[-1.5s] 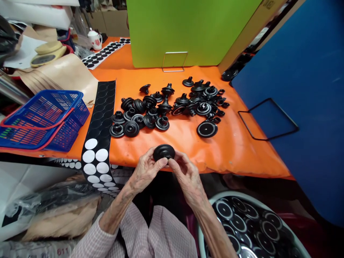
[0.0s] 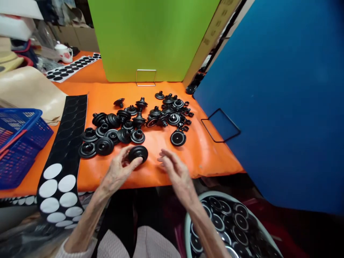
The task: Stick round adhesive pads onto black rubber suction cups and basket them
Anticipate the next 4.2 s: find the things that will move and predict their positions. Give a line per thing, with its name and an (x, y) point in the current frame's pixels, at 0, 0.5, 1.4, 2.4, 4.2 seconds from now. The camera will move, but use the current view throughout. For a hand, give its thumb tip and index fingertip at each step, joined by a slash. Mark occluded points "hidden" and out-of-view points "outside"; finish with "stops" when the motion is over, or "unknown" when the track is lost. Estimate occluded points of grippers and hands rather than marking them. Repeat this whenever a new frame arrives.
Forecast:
black rubber suction cup: (138, 155) (124, 146) stops
black rubber suction cup: (178, 138) (179, 138) (152, 159) (150, 160) (138, 147)
left hand: (142, 157)/(138, 149) (185, 149)/(178, 137) (150, 156)/(152, 160) (151, 164)/(151, 159) (156, 112)/(154, 117)
right hand: (165, 157)/(162, 151) (185, 129)/(185, 130) (157, 165)/(158, 158) (152, 165)/(152, 163) (157, 133)/(165, 115)

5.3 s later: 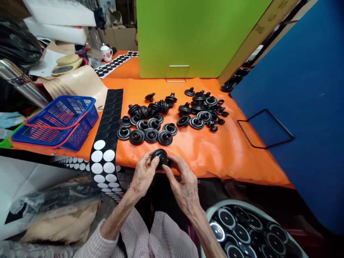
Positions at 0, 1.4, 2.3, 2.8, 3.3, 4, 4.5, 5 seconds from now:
black rubber suction cup: (159, 158) (140, 170) (145, 170) (145, 169) (148, 169) (146, 167) (146, 161) (146, 159)
small black cap nut: (166, 162) hidden (143, 179) (155, 174) (150, 174) hidden hidden hidden
left hand: (162, 157)/(161, 153) (132, 188)/(134, 172) (139, 172)/(145, 171) (140, 168)/(145, 166) (145, 171)/(148, 166) (140, 165)/(146, 163) (142, 161)/(145, 159) (141, 170)/(137, 158)
right hand: (165, 166)/(164, 157) (136, 184)/(139, 174) (146, 180)/(154, 163) (155, 179)/(154, 168) (149, 179)/(147, 169) (148, 167)/(145, 163) (147, 163)/(145, 159) (144, 168)/(148, 157)

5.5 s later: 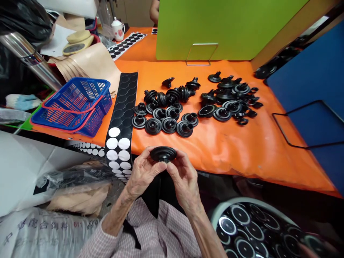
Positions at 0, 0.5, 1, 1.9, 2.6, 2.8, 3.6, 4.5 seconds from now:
black rubber suction cup: (163, 154) (175, 122) (173, 107) stops
black rubber suction cup: (139, 121) (139, 121) (139, 121) (139, 121) (139, 121) (139, 121) (136, 124) (147, 147)
strip of round adhesive pads: (120, 124) (120, 124) (121, 134) (117, 134) (104, 131) stops
round black adhesive pad: hidden hidden hidden hidden (127, 150) (145, 145) (157, 159) (150, 149)
left hand: (166, 163)/(164, 150) (135, 138)/(130, 131) (115, 149)/(115, 144) (116, 154)/(120, 147) (119, 144)/(120, 144) (79, 132)/(83, 129) (129, 114)/(135, 119) (147, 151)/(151, 139)
right hand: (167, 162)/(169, 151) (173, 113)/(178, 107) (133, 152)/(134, 144) (125, 151)/(123, 148) unknown

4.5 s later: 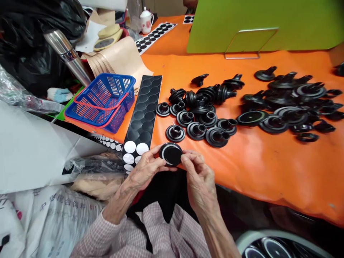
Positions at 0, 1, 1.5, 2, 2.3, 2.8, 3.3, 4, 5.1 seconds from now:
black rubber suction cup: (171, 154) (162, 155) (131, 132) (96, 73) (107, 109) stops
black rubber suction cup: (175, 133) (175, 133) (175, 133) (175, 133) (175, 133) (175, 133) (175, 133) (169, 141) (165, 148)
strip of round adhesive pads: (138, 136) (138, 136) (138, 136) (133, 132) (137, 127) (140, 125) (139, 128) stops
round black adhesive pad: (173, 156) (163, 155) (135, 132) (110, 109) (95, 95) hidden hidden hidden hidden
round black adhesive pad: hidden hidden hidden hidden hidden (151, 129) (185, 147) (185, 150) (166, 148)
left hand: (172, 160)/(177, 146) (164, 154)/(168, 147) (124, 129)/(131, 121) (129, 142)/(129, 144) (131, 144)/(134, 142) (130, 139)/(130, 140) (170, 136)/(170, 132) (169, 137)/(175, 133) (163, 154)/(170, 138)
right hand: (183, 155)/(180, 159) (172, 155)/(172, 159) (130, 125)/(138, 127) (134, 141)/(133, 137) (133, 140)/(133, 135) (154, 131)/(149, 132) (192, 148)/(190, 154) (194, 152)/(198, 148) (174, 146)/(173, 152)

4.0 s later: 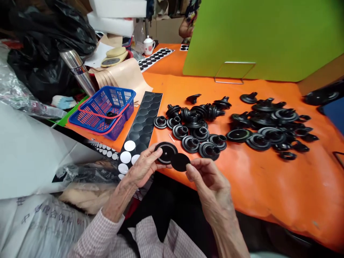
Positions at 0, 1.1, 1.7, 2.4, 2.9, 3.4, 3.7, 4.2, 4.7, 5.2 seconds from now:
black rubber suction cup: (166, 153) (161, 159) (159, 160) (111, 115) stops
black rubber suction cup: (160, 122) (160, 122) (160, 122) (160, 122) (160, 122) (160, 122) (160, 122) (160, 122) (165, 150) (164, 153)
round black adhesive pad: (180, 162) (163, 159) (160, 161) (129, 133) (111, 116) stops
round black adhesive pad: hidden hidden hidden hidden (149, 152) (161, 147) (151, 152) (179, 156) (168, 151) (162, 154)
left hand: (165, 149)/(171, 145) (159, 165)/(166, 150) (158, 159)/(162, 151) (129, 151)/(124, 149) (139, 155)/(133, 134) unknown
right hand: (187, 164)/(191, 161) (169, 158)/(168, 163) (165, 160)/(166, 163) (122, 115)/(125, 118) (145, 156)/(148, 149) (163, 149)/(158, 150) (155, 157)/(155, 149) (187, 154)/(185, 159) (179, 150)/(177, 153) (171, 152)/(169, 155)

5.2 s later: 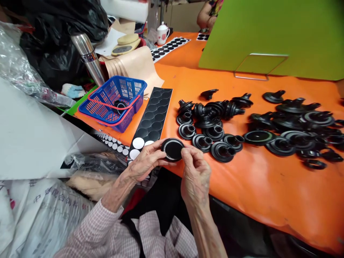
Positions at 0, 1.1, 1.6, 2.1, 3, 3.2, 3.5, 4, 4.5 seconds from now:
black rubber suction cup: (173, 149) (152, 145) (122, 98) stops
black rubber suction cup: (187, 130) (187, 130) (187, 130) (187, 130) (187, 130) (188, 131) (184, 135) (177, 149) (177, 151)
strip of round adhesive pads: (147, 133) (147, 133) (142, 132) (151, 131) (155, 127) stops
round black adhesive pad: (173, 150) (145, 144) hidden hidden hidden hidden hidden hidden hidden
round black adhesive pad: hidden hidden hidden hidden (170, 148) (196, 149) (200, 157) (184, 154) (178, 151)
left hand: (172, 153)/(177, 140) (142, 141)/(145, 132) (130, 140)/(126, 141) (143, 143)/(145, 144) (169, 143)/(168, 143) (188, 134)/(191, 126) (187, 128)/(184, 126) (179, 152)/(180, 139) (178, 156)/(180, 142)
right hand: (184, 149)/(180, 152) (150, 140)/(153, 142) (143, 128)/(144, 127) (144, 140)/(147, 135) (176, 152)/(173, 152) (205, 152)/(201, 156) (209, 160)/(205, 159) (197, 152)/(193, 157) (189, 150)/(185, 155)

